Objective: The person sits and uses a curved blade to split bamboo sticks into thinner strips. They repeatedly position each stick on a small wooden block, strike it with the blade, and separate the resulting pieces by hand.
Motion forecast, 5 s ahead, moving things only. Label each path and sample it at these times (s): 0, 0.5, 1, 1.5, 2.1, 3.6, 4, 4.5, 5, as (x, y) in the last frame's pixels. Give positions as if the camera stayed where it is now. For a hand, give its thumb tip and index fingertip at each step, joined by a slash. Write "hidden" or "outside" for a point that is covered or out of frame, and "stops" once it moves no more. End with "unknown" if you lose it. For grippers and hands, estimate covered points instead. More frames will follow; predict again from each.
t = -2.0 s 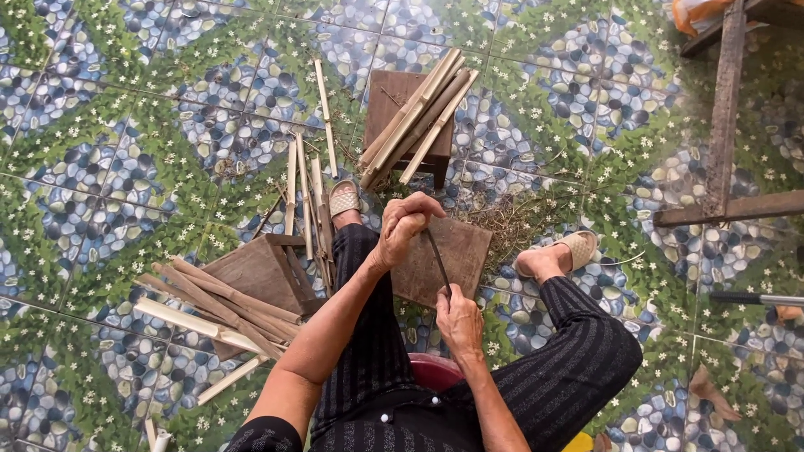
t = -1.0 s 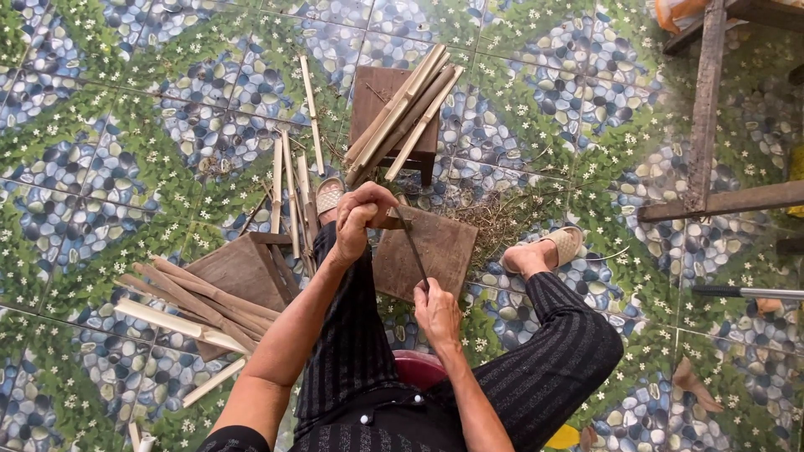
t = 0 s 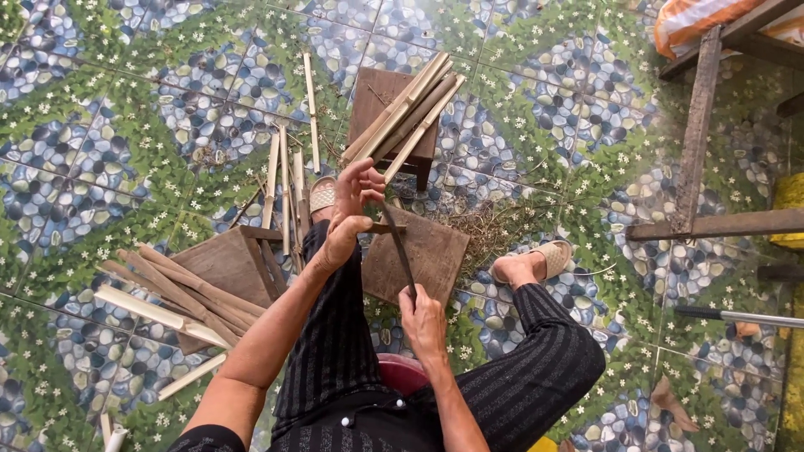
curved long-handled blade: (403, 256) (407, 253) (409, 252) (411, 253) (407, 251) (385, 257) (393, 251) stops
left hand: (372, 222)/(368, 157) (389, 230)/(395, 171) (395, 236)/(400, 166) (388, 240)/(395, 168) (379, 236)/(385, 164) (333, 207)/(350, 198) (330, 199)/(356, 195) stops

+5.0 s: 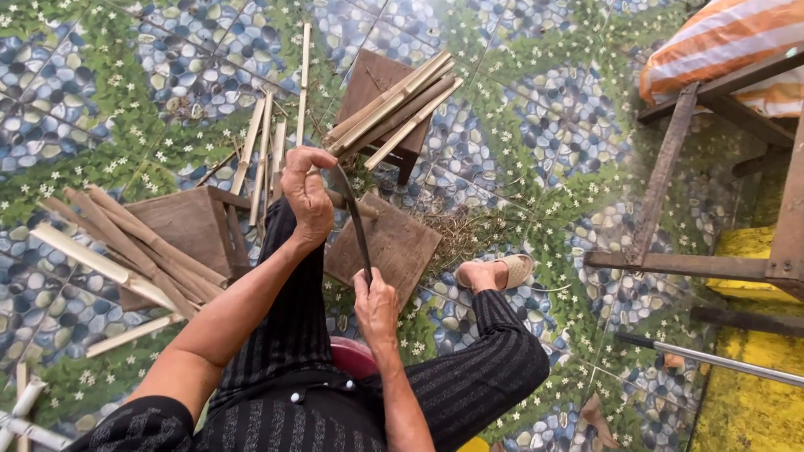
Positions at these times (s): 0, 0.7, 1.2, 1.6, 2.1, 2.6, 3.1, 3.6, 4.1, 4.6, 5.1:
brown bamboo stick: (343, 202) (347, 197) (348, 188) (333, 184) (349, 198) (336, 194) (332, 192) (329, 191) (330, 194) (334, 202) (338, 204)
left hand: (309, 166)/(333, 167) (329, 164)/(349, 165) (331, 157)/(355, 156) (316, 148)/(334, 154) (335, 167)/(352, 169) (319, 164)/(341, 169) (306, 158)/(328, 162) (290, 156)/(315, 163) (306, 163)/(330, 168) (304, 174)/(327, 174) (305, 171)/(327, 172)

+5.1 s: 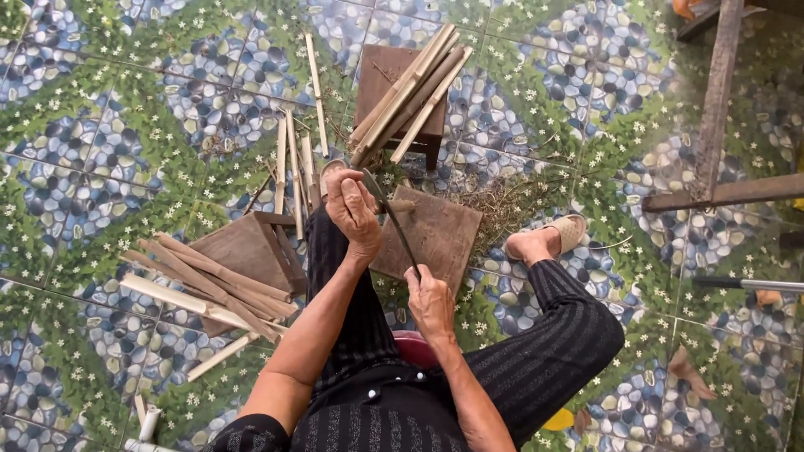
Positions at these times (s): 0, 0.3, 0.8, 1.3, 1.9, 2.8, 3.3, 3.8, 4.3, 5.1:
curved long-handled blade: (402, 239) (398, 238) (395, 240) (405, 227) (400, 230) (403, 228) (390, 241) (385, 246) (401, 235) (398, 236)
brown bamboo stick: (381, 206) (372, 207) (372, 210) (373, 203) (375, 201) (365, 224) (368, 221) stops
left hand: (343, 181)/(363, 177) (328, 183)/(352, 184) (326, 190)/(348, 190) (327, 184)/(350, 187) (331, 178)/(355, 186) (342, 233)/(342, 232) (334, 232)/(338, 228) (335, 230)/(341, 230) stops

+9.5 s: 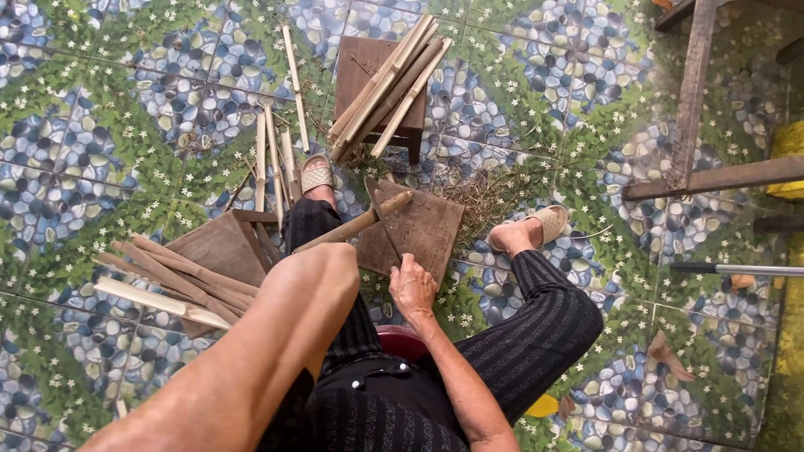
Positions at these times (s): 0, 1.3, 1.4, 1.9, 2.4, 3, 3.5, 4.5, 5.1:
curved long-handled blade: (387, 231) (387, 235) (387, 235) (383, 237) (410, 223) (431, 232) (445, 240) (467, 238) (483, 226)
brown bamboo stick: (353, 226) (353, 226) (353, 226) (357, 224) (384, 213) (428, 227) (461, 228) (471, 217) (463, 229)
right hand: (395, 271)/(404, 264) (393, 271)/(403, 271) (393, 271)/(402, 263) (391, 269)/(396, 268) (411, 258)/(417, 254) (433, 265)/(442, 266) (439, 270)/(453, 267) (477, 272)/(488, 263) (489, 244)/(495, 251)

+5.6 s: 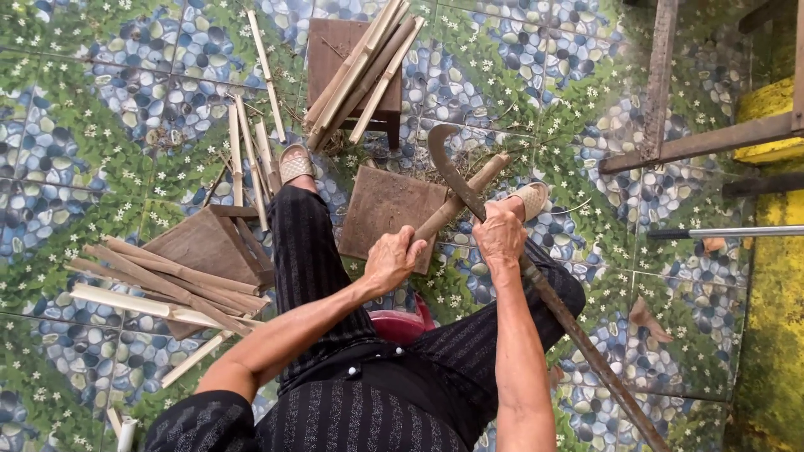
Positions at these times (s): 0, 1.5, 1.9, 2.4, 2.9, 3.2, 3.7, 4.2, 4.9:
curved long-handled blade: (469, 197) (485, 185) (475, 185) (489, 186) (461, 195) (445, 198) (455, 195) (462, 189) (432, 208)
brown bamboo stick: (442, 216) (434, 226) (425, 228) (430, 234) (427, 227) (421, 214) (423, 219) (426, 219) (418, 214)
left hand: (423, 241)/(411, 242) (409, 251)/(398, 249) (404, 252)/(395, 251) (398, 266)/(389, 264) (408, 256)/(397, 258) (411, 244)/(400, 248) (408, 248)/(398, 255) (408, 249)/(400, 259) (405, 242)/(397, 250)
right hand: (477, 218)/(481, 222) (486, 209)/(488, 213) (480, 213)/(482, 219) (484, 210)/(487, 214) (468, 220)/(470, 227) (456, 221)/(460, 230) (463, 219)/(466, 220) (468, 217)/(470, 220) (450, 232)/(452, 230)

